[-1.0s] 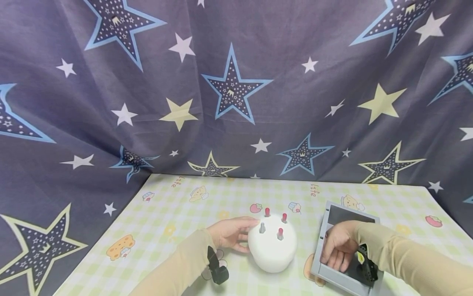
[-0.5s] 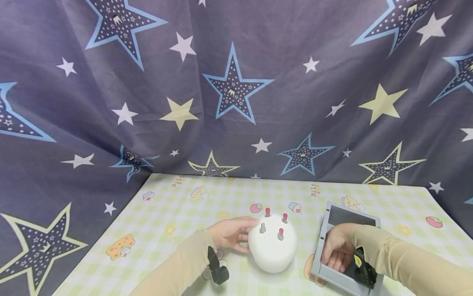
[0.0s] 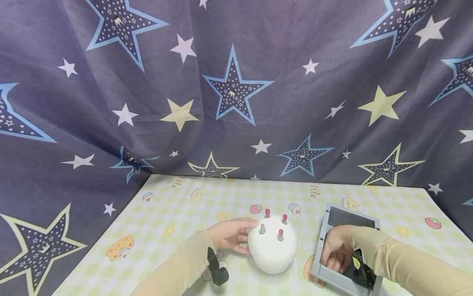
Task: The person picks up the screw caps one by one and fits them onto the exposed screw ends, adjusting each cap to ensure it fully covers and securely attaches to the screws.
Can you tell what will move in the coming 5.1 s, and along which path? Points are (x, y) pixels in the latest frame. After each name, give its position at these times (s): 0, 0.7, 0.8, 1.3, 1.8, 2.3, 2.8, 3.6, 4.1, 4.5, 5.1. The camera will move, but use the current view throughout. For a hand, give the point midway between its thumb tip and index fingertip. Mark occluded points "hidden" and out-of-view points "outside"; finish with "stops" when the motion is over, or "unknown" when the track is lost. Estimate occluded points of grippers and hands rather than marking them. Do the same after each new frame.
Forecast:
small red screw cap: hidden hidden hidden (326, 264) (328, 258) (333, 249) (335, 236) (333, 225) (333, 219) (331, 217) (331, 212)
right hand: (317, 265) (317, 264) (317, 265) (318, 260) (319, 255) (322, 246) (325, 233) (324, 223) (326, 216) (323, 214) (324, 209)

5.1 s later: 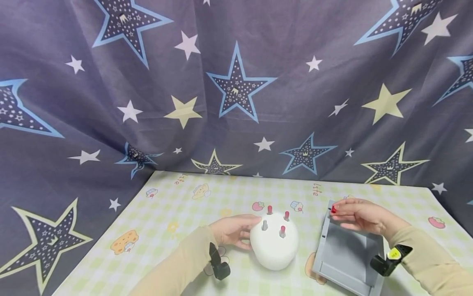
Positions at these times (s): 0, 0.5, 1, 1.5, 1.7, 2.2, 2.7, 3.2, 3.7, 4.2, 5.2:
small red screw cap: (333, 210) (327, 203) (312, 194) (285, 199) (279, 202) (269, 212) (266, 215) (265, 219) (265, 221) stops
right hand: (327, 206) (320, 200) (304, 191) (280, 197) (273, 201) (263, 213) (260, 217) (258, 219) (259, 223) (259, 224) (261, 216)

